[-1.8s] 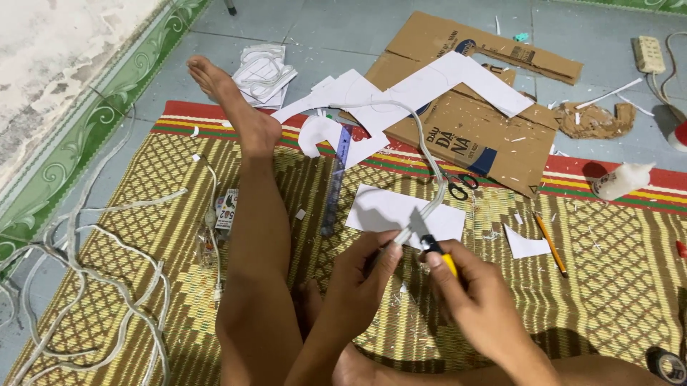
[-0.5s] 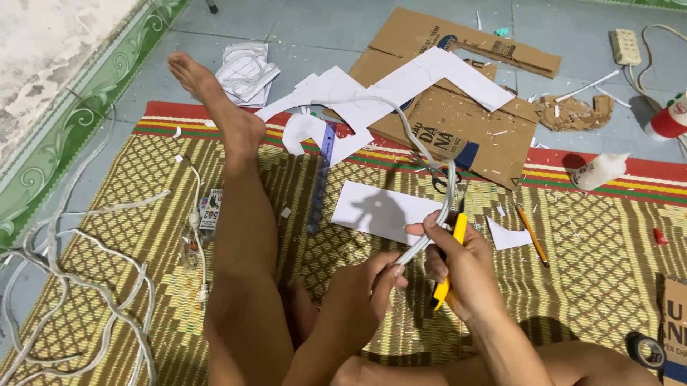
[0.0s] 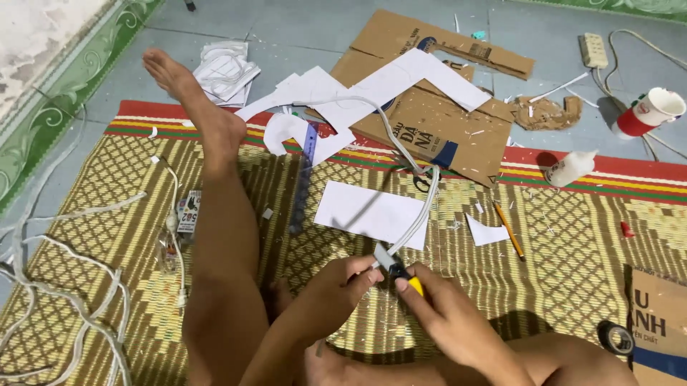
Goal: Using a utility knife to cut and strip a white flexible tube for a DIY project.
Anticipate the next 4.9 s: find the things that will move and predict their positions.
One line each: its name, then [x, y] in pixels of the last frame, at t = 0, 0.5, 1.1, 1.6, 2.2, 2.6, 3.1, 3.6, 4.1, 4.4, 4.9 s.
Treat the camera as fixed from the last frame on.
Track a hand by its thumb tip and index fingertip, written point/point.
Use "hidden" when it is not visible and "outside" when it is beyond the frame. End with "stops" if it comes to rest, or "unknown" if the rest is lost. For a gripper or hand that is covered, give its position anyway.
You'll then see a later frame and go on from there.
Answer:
white flexible tube: [425, 210] [428, 218] [423, 216] [419, 215] [416, 219] [415, 221] [416, 232] [421, 220] [429, 210] [420, 208] [423, 214]
yellow and black utility knife: [409, 281] [408, 290] [403, 286] [402, 286] [404, 286] [406, 284] [428, 289] [425, 268] [414, 273] [410, 281] [412, 287]
left hand: [370, 279]/[382, 276] [378, 282]/[390, 283] [375, 275]/[378, 284] [375, 279]/[378, 278] [375, 278]/[376, 274] [375, 279]/[373, 270] [356, 290]/[362, 273] [373, 289]/[377, 301] [383, 270]/[390, 260] [379, 262]/[396, 264] [387, 271]/[397, 249]
right hand: [403, 288]/[401, 298] [400, 294]/[402, 317] [394, 293]/[398, 307] [395, 293]/[402, 311] [395, 293]/[404, 316] [399, 291]/[407, 309] [406, 271]/[395, 275] [401, 260]/[394, 251] [410, 276]/[400, 282] [404, 285]/[400, 288] [406, 289]/[396, 290]

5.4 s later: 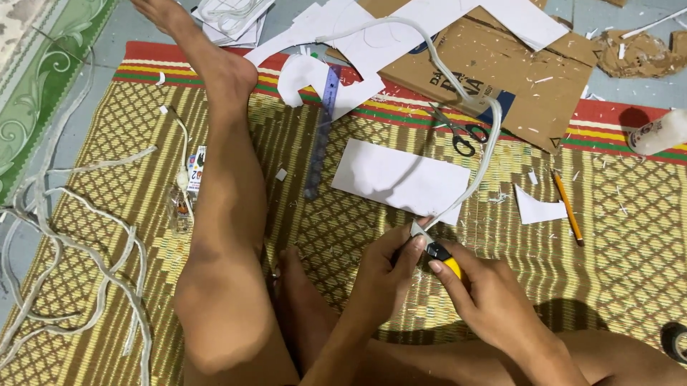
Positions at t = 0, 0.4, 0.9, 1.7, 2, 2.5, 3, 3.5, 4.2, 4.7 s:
white flexible tube: [473, 187] [471, 186] [469, 188] [467, 189] [468, 189] [468, 191] [462, 189] [457, 192] stops
left hand: [420, 244]/[435, 227] [422, 244]/[431, 238] [423, 243]/[423, 239] [416, 243]/[420, 263] [419, 245]/[431, 229] [419, 240]/[428, 243] [411, 244]/[421, 246] [417, 249]/[419, 264] [416, 247]/[419, 248] [419, 249]/[410, 237]
right hand: [439, 269]/[443, 250] [436, 268]/[437, 249] [435, 263]/[437, 246] [432, 265]/[433, 252] [429, 264]/[430, 249] [430, 260]/[431, 246] [434, 257]/[431, 244] [435, 265]/[425, 253] [432, 261]/[433, 248] [432, 261]/[438, 250]

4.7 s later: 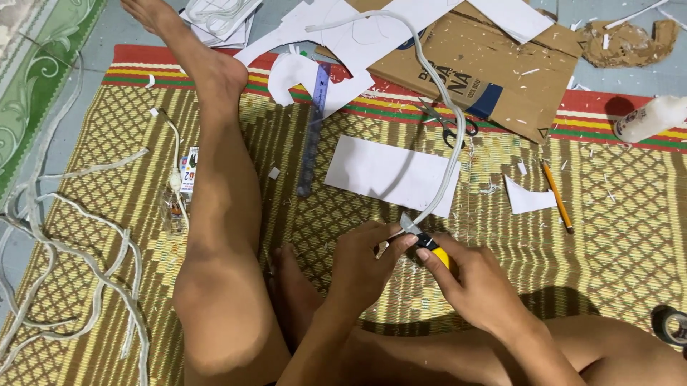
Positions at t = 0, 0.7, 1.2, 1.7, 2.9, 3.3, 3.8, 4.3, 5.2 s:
yellow and black utility knife: [435, 251] [433, 256] [432, 254] [449, 238] [427, 259] [427, 257] [423, 255] [430, 259] [425, 255]
left hand: [412, 244]/[404, 233] [407, 245]/[398, 230] [405, 244]/[401, 236] [391, 236]/[397, 233] [401, 249]/[412, 227] [402, 246]/[412, 225] [401, 241]/[401, 249] [405, 248]/[411, 231] [405, 242]/[405, 249]
right hand: [426, 256]/[433, 245] [425, 263]/[420, 253] [424, 260]/[422, 251] [444, 242]/[435, 249] [420, 264]/[420, 271] [419, 264]/[419, 258] [415, 263]/[423, 252] [421, 263]/[416, 265] [416, 263]/[422, 255]

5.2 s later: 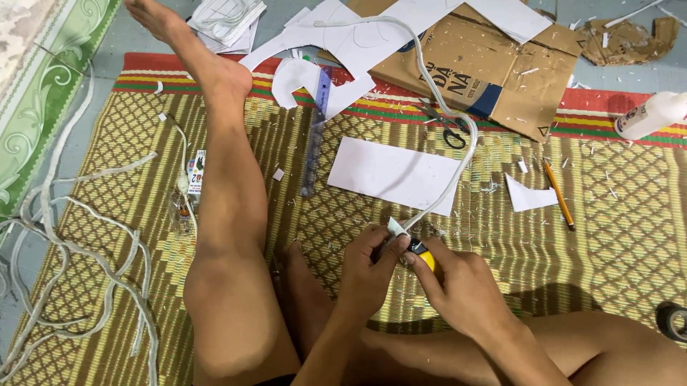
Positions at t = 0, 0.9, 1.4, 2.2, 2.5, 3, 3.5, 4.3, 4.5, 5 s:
left hand: [403, 242]/[403, 250] [406, 243]/[410, 237] [407, 240]/[406, 237] [404, 238]/[410, 232] [405, 239]/[405, 230] [402, 240]/[411, 236] [406, 240]/[404, 229] stops

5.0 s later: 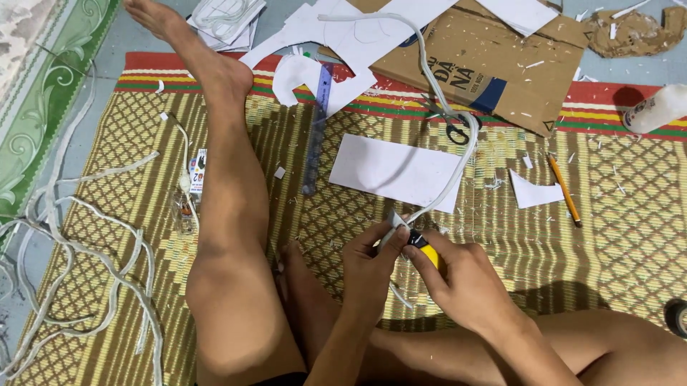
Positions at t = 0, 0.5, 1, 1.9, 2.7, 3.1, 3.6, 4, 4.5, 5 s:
white flexible tube: [453, 181] [455, 181] [455, 181] [447, 178] [479, 205] [472, 199] [463, 193] [460, 192] [466, 195] [487, 194]
yellow and black utility knife: [426, 250] [427, 250] [427, 249] [433, 240] [504, 227] [494, 235] [486, 243] [495, 236] [515, 231] [517, 232]
left hand: [404, 235]/[408, 225] [404, 236]/[410, 226] [406, 236]/[406, 222] [402, 229]/[400, 228] [423, 278]/[432, 283] [429, 237]/[445, 246] [452, 211]/[460, 209] [450, 211]/[458, 206] [469, 230]/[469, 208] [476, 223]/[472, 186]
right hand: [416, 257]/[414, 247] [414, 258]/[414, 256] [418, 256]/[414, 251] [424, 247]/[420, 230] [489, 209]/[488, 185] [468, 237]/[465, 217] [451, 247]/[456, 234] [465, 248]/[468, 219] [475, 254]/[493, 215] [495, 244]/[494, 211]

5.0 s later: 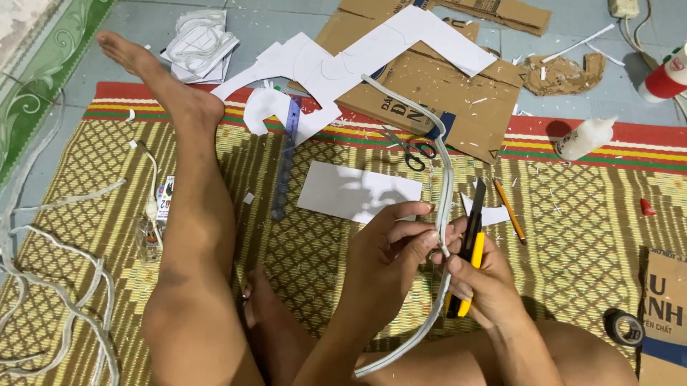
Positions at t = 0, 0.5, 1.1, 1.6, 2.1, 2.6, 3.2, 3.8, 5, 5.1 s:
white flexible tube: [442, 217] [445, 215] [445, 218] [447, 226] [447, 220] [442, 208] [447, 223] [414, 204] stops
yellow and black utility knife: [471, 251] [471, 251] [472, 245] [465, 238] [472, 240] [470, 248] [436, 253] [428, 250] [422, 261] [421, 261]
left hand: [431, 244]/[427, 210] [435, 242]/[431, 218] [433, 266]/[434, 246] [429, 284]/[443, 277] [401, 266]/[420, 259] [401, 246]/[417, 257] [400, 250]/[410, 229] [397, 255]/[402, 227] [394, 249]/[402, 237] [393, 247]/[401, 241]
right hand: [452, 263]/[451, 232] [460, 260]/[452, 230] [467, 239]/[449, 213] [456, 232]/[434, 222] [434, 240]/[460, 230] [449, 235]/[456, 232] [435, 243]/[421, 249] [425, 254]/[420, 274] [412, 265]/[414, 264] [411, 266]/[414, 268]

